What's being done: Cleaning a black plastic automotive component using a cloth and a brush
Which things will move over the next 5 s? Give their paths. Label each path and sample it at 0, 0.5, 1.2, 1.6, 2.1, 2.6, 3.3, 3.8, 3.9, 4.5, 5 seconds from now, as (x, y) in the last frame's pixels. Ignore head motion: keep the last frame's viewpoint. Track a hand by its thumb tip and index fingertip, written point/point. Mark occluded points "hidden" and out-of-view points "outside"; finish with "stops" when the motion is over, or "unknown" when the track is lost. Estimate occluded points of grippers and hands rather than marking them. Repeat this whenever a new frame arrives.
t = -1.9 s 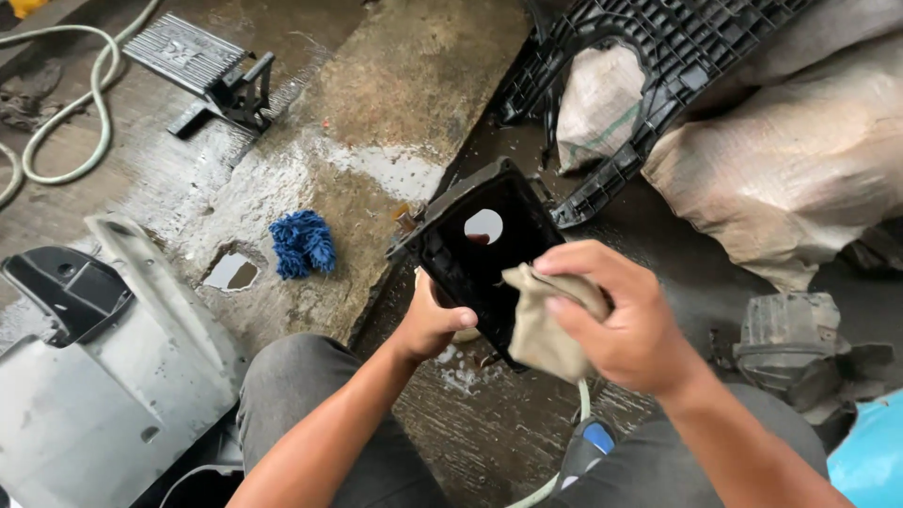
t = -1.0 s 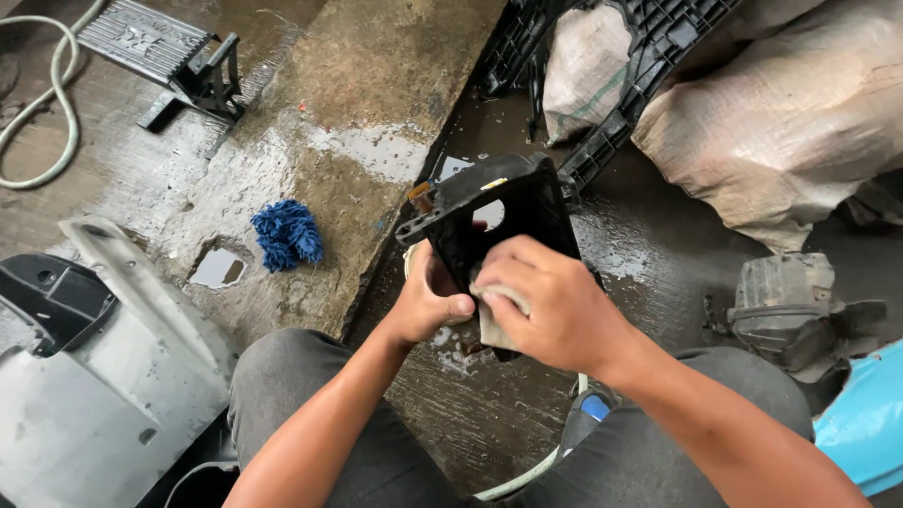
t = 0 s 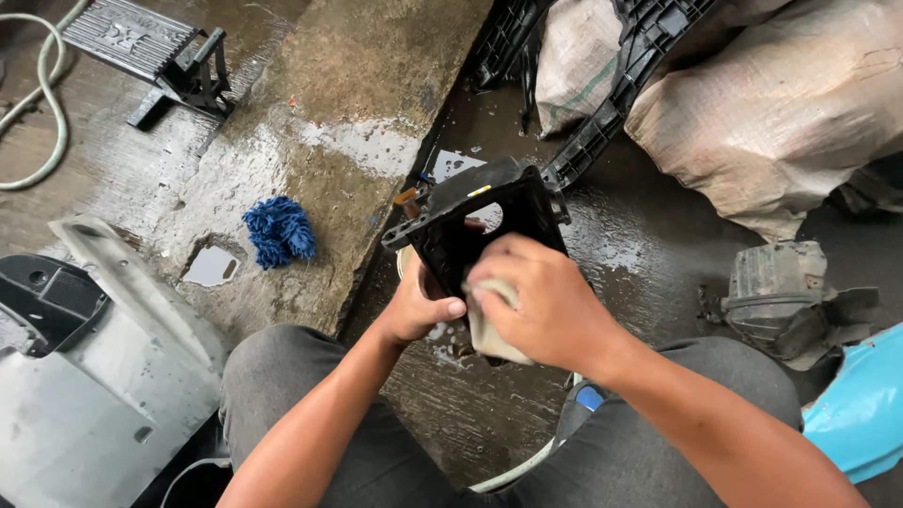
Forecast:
black plastic air box housing: (483, 233) (504, 237) (471, 210) (457, 210) (476, 243) (502, 281) (448, 248) (421, 238) (427, 237) (467, 251) (170, 262)
beige cloth: (494, 319) (483, 306) (485, 296) (507, 248) (533, 243) (538, 233) (512, 246) (475, 250) (476, 247) (554, 273) (330, 220)
left hand: (469, 309)/(460, 223) (484, 313)/(476, 228) (483, 301)/(437, 210) (470, 276)/(410, 195) (459, 305)/(442, 205) (475, 335)/(494, 233) (461, 264)/(493, 260) (455, 270)/(460, 254) (436, 262)/(448, 243) (438, 215)/(434, 215) (126, 274)/(152, 283)
right hand: (483, 296)/(472, 285) (476, 284)/(476, 279) (474, 288)/(470, 274) (500, 245)/(484, 245) (529, 245)/(523, 242) (514, 218)/(520, 213) (501, 298)/(491, 225) (461, 281)/(465, 245) (464, 265)/(468, 242) (518, 272)/(533, 282) (308, 227)/(320, 222)

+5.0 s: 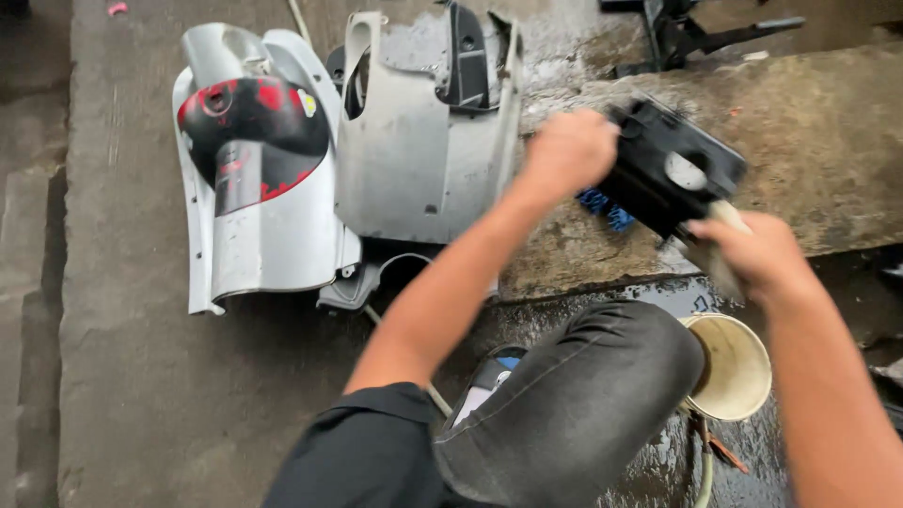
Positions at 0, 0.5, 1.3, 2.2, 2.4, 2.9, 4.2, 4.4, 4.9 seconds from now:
black plastic air box housing: (670, 169) (410, 146) stops
beige cloth: (722, 247) (471, 193) (558, 154) outside outside outside outside stops
left hand: (607, 129)/(594, 145) (352, 137)/(354, 153) (563, 200)/(566, 158) (824, 435)/(813, 423) (745, 361)/(743, 359) (742, 322)/(746, 316) (847, 257)/(824, 260) (866, 267)/(846, 265) (871, 304)/(862, 301)
right hand: (701, 231)/(710, 237) (460, 172)/(464, 167) (535, 169)/(554, 125) outside outside outside (901, 318)/(883, 322) (894, 301)/(874, 305) (814, 307)/(801, 310)

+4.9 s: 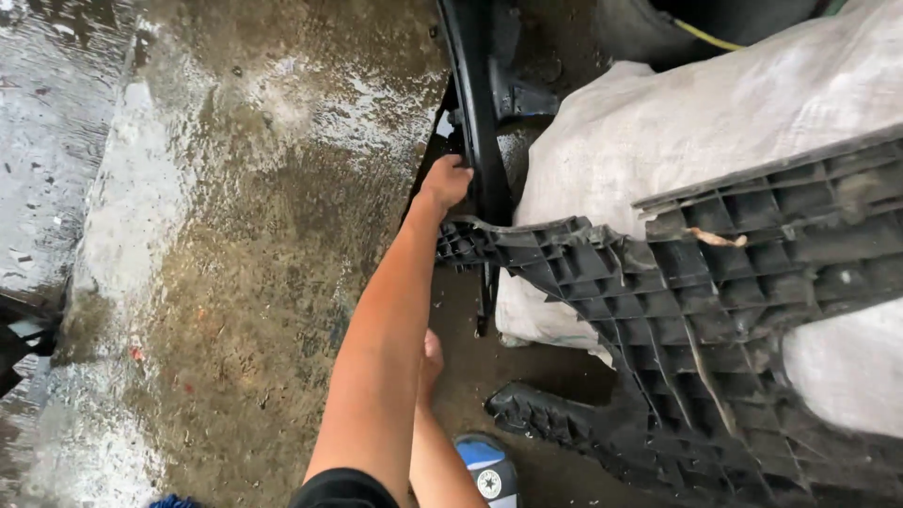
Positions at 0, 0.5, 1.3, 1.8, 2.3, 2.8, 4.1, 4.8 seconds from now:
long black plastic side panel: (483, 134) (433, 112) (451, 117) (335, 137) (275, 286) outside outside (384, 486)
cream plastic bucket: outside outside outside outside outside outside (664, 430) (670, 424)
black ribbed plastic floor panel: (705, 332) (705, 332) (663, 368) (691, 425) stops
left hand: (467, 174)/(463, 164) (444, 187)/(441, 182) (465, 156)/(457, 145) (293, 132)/(282, 103) unknown
right hand: (423, 345)/(426, 334) (420, 340)/(433, 322) (471, 287)/(492, 272) (474, 307)/(489, 291) (481, 388)/(478, 357) outside (700, 492)/(711, 464) outside/(714, 493)

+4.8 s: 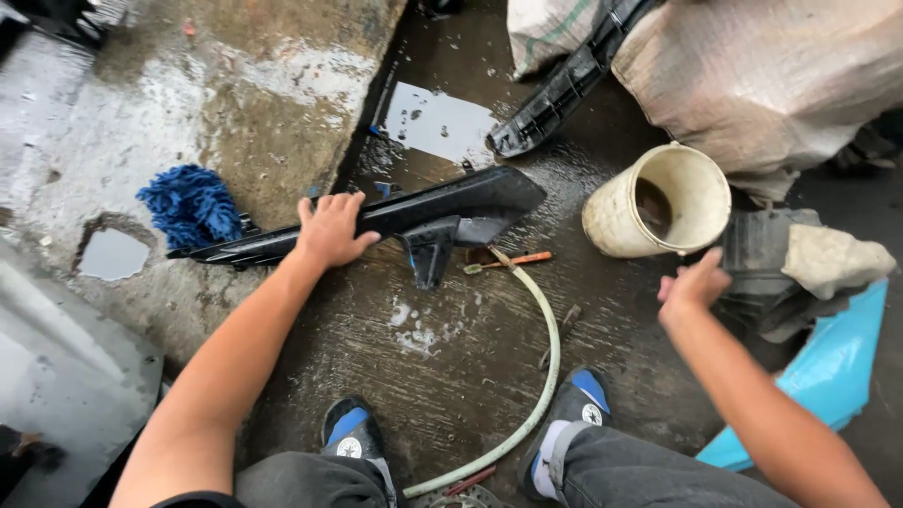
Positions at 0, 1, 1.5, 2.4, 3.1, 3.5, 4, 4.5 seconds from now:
long black plastic side panel: (395, 219) (370, 227) stops
pale green hose with brass nozzle: (553, 353) (545, 360) (569, 329) (531, 338) (482, 388) (466, 404) (485, 405) (503, 389)
left hand: (375, 236)/(359, 196) (466, 252)/(474, 254) (488, 223)/(491, 217) (297, 199)/(303, 200) (220, 337)/(227, 346) (215, 335)/(226, 339) (212, 305)/(221, 305) (193, 225)/(197, 236)
right hand: (713, 249)/(702, 262) (496, 304)/(510, 309) (527, 266)/(526, 280) (440, 261)/(444, 243) (288, 299)/(290, 277) (248, 306)/(251, 283) (331, 289)/(330, 268) (384, 280)/(383, 259)

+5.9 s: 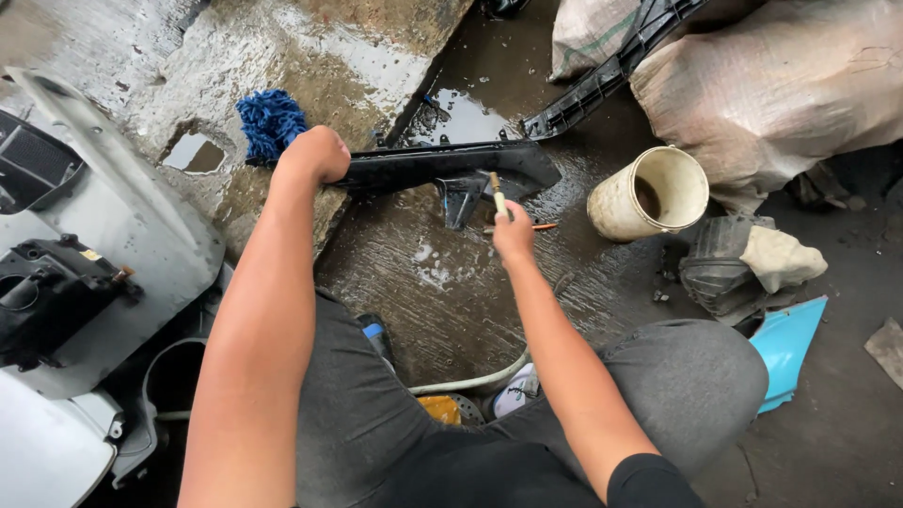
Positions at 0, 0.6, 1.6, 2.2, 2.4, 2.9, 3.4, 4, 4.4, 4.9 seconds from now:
long black plastic side panel: (423, 167) (430, 162) (443, 164) (430, 166) (436, 165) (436, 168) (450, 167) (443, 161) (426, 169) (427, 185)
pale green hose with brass nozzle: (511, 370) (516, 377) (521, 335) (513, 343) (505, 355) (511, 359) (523, 351) (540, 314) (533, 339) (511, 345)
left hand: (341, 152)/(343, 160) (343, 152)/(344, 159) (298, 168)/(294, 178) (265, 173)/(263, 183) (276, 170)/(274, 178) (355, 166)/(353, 167) (421, 149)/(398, 193) (439, 181)/(410, 181) (428, 187)/(404, 190) (443, 197)/(449, 196)
right hand: (499, 215)/(502, 204) (496, 239)/(498, 227) (562, 204)/(567, 195) (528, 195)/(527, 184) (507, 202)/(505, 190) (557, 214)/(565, 213) (516, 206)/(518, 197) (512, 209)/(515, 195) (508, 224)/(510, 210) (476, 229)/(480, 214)

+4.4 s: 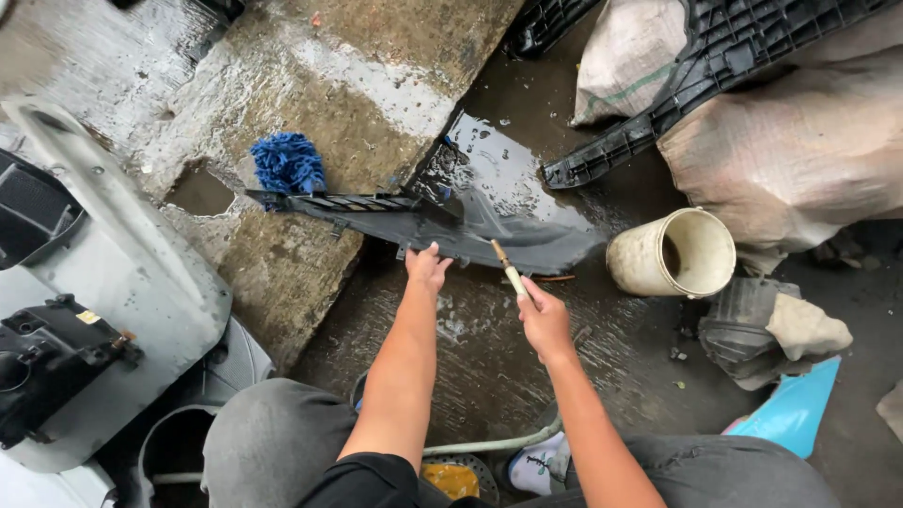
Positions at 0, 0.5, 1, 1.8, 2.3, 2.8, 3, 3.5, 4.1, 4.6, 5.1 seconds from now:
long black plastic side panel: (437, 233) (442, 250) stops
pale green hose with brass nozzle: (545, 428) (521, 433) (512, 452) (506, 432) (472, 429) (462, 432) (472, 429) (497, 426) (554, 434) (531, 445) (548, 453)
left hand: (435, 240)/(409, 239) (449, 250)/(456, 249) (469, 249)/(477, 250) (260, 236)/(262, 250) (251, 256)/(256, 263) (254, 262)/(258, 270) (249, 262)/(259, 268) (248, 259)/(251, 266) (235, 263)/(232, 262) (250, 240)/(244, 242) (355, 192)/(333, 185)
right hand: (521, 299)/(524, 282) (488, 303)/(491, 285) (481, 314)/(483, 294) (427, 284)/(427, 266) (355, 268)/(354, 247) (336, 262)/(336, 242) (376, 258)/(378, 238) (424, 275)/(423, 257) (531, 296)/(534, 285) (493, 307)/(492, 292) (567, 307)/(573, 297)

